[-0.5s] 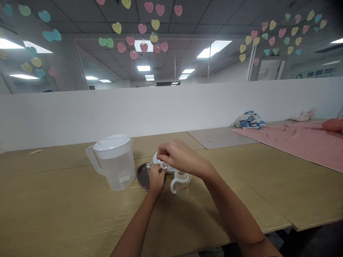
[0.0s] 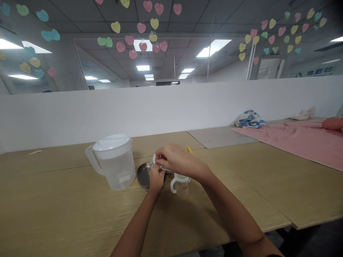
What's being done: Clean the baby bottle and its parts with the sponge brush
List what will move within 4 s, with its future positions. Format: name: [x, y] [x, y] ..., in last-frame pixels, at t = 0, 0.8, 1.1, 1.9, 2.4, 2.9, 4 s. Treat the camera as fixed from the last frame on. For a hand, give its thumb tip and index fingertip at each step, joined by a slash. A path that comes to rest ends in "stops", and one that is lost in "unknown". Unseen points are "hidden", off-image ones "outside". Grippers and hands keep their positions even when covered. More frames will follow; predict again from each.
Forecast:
right hand: [160, 161]/[161, 167] [164, 161]/[161, 166] [164, 161]/[161, 166] [164, 164]/[161, 167] [166, 163]/[163, 167] [169, 162]/[166, 165] [164, 162]/[163, 162]

